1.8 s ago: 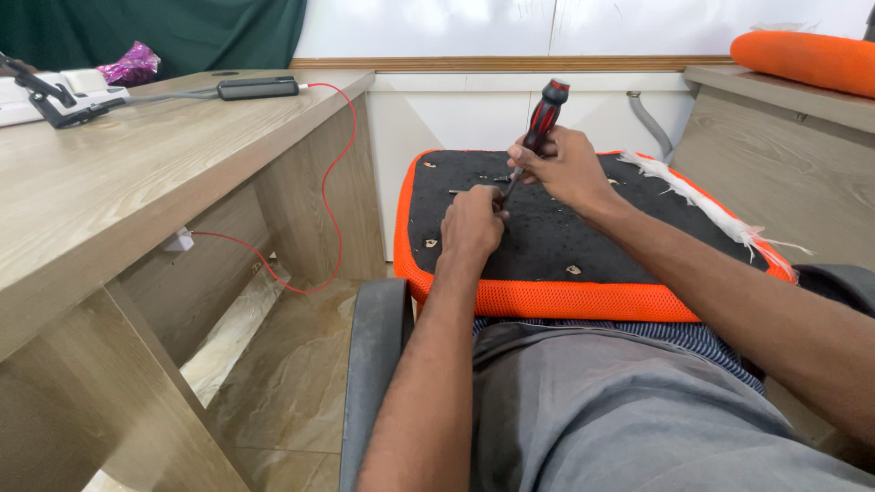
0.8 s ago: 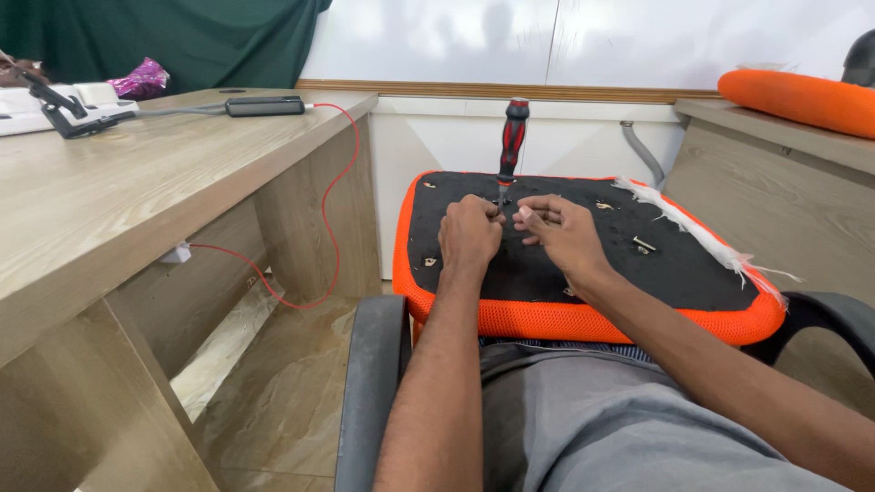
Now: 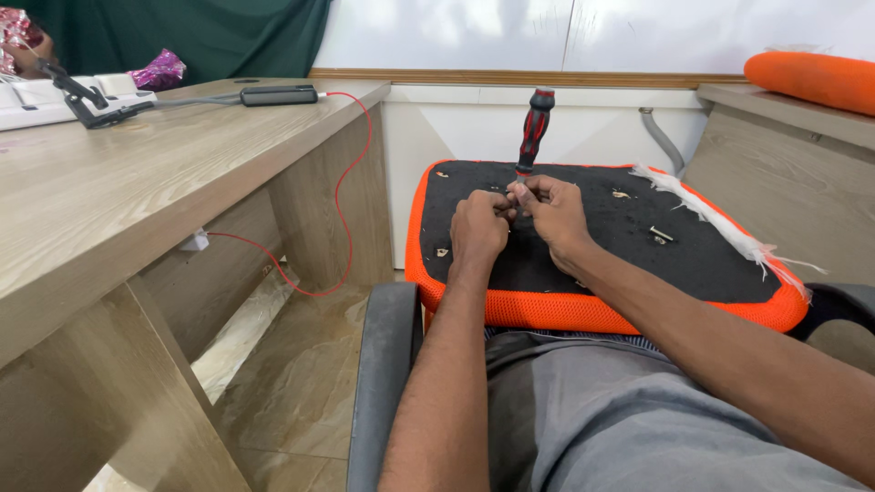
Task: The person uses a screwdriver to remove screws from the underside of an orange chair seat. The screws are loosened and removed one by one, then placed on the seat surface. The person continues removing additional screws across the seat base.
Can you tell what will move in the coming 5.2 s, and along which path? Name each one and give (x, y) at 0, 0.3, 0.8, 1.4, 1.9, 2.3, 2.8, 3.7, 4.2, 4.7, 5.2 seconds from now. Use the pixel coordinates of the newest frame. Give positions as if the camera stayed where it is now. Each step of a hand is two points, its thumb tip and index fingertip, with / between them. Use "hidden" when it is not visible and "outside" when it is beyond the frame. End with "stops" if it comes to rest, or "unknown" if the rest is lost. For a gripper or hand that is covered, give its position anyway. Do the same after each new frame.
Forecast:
red and black screwdriver: (532, 138) (530, 140) (535, 139) (548, 144) (543, 143) (550, 146) (547, 144) (545, 143) (547, 145) stops
left hand: (506, 212)/(511, 206) (507, 214)/(511, 213) (502, 225)/(508, 215) (510, 226)/(508, 220) (512, 231)/(508, 225) stops

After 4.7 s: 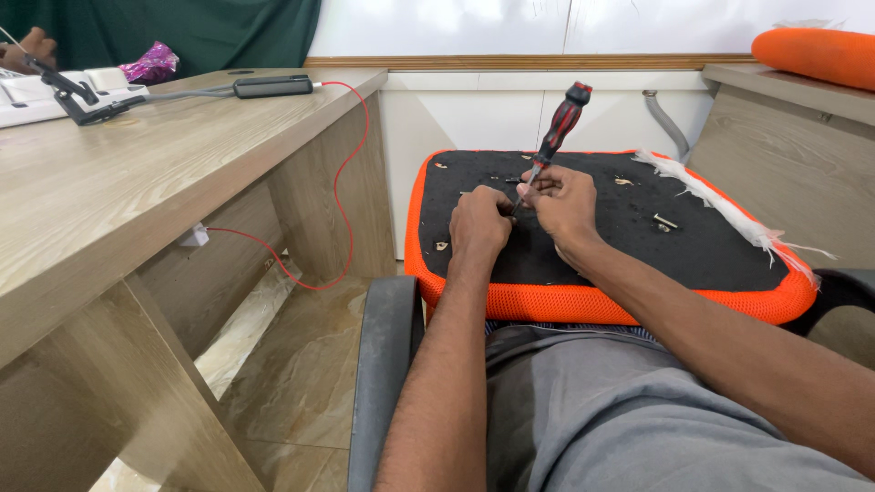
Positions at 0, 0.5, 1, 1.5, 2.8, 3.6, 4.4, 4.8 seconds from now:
red and black screwdriver: (555, 134) (554, 133) (554, 132) (555, 133) (567, 145) (571, 145) (556, 135) (555, 134)
right hand: (520, 188)/(524, 179) (518, 182)/(521, 175) (519, 184)/(522, 171) (524, 188)/(523, 175) (530, 164)/(536, 160) (551, 150)/(547, 152) (549, 145)/(542, 141) (552, 140)/(546, 136)

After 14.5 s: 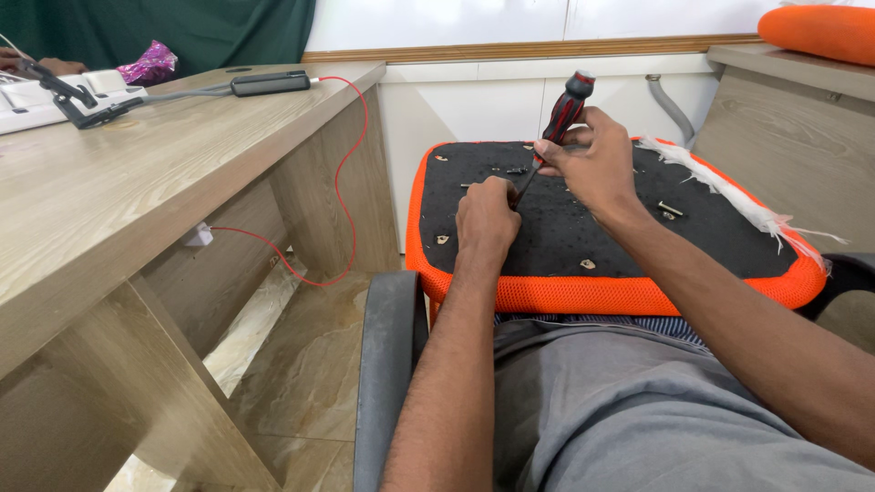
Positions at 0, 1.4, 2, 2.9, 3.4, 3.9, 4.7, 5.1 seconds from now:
red and black screwdriver: (558, 124) (548, 127) (551, 123) (554, 123) (560, 117) (618, 106) (582, 230) (604, 241)
small metal nut: hidden hidden hidden hidden hidden hidden (522, 201) (583, 191)
left hand: (506, 212)/(512, 199) (511, 207)/(509, 197) (506, 211)/(509, 201) (508, 212)/(511, 196) (506, 207)/(508, 204) (509, 196)/(507, 200) (526, 200)/(523, 193) (589, 184)/(586, 179)
right hand: (542, 142)/(553, 125) (530, 150)/(536, 133) (538, 145)/(539, 126) (537, 147)/(540, 133) (542, 140)/(546, 126) (596, 115)/(611, 104) (593, 215)/(572, 204) (591, 200)/(588, 190)

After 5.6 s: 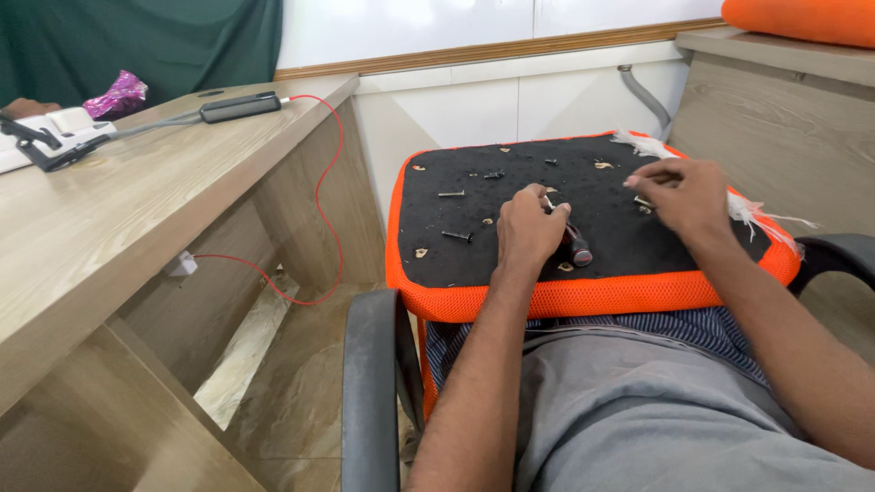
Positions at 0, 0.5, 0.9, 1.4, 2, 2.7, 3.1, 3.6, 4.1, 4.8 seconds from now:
red and black screwdriver: (573, 239) (571, 240) (578, 241) (574, 215) (572, 214) (570, 214) (579, 222) (573, 216) (575, 216) (670, 167)
black bolt: (457, 235) (457, 235) (457, 235) (457, 235) (449, 220) (439, 203) (447, 218) (456, 236) (463, 234) (449, 219)
left hand: (565, 208)/(544, 193) (565, 212)/(545, 199) (565, 210)/(556, 213) (542, 231)/(558, 216) (466, 236)/(472, 234) (446, 197)/(440, 207) (427, 213)/(422, 212) (434, 227)/(440, 220) (456, 234)/(462, 230) (443, 223)/(442, 220)
right hand: (633, 183)/(637, 176) (647, 195)/(646, 187) (573, 210)/(571, 206) (584, 233)/(572, 207) (577, 226)/(573, 208) (578, 224)/(573, 209) (648, 232)/(645, 199) (584, 239)/(603, 232) (575, 239)/(592, 223) (674, 183)/(690, 186)

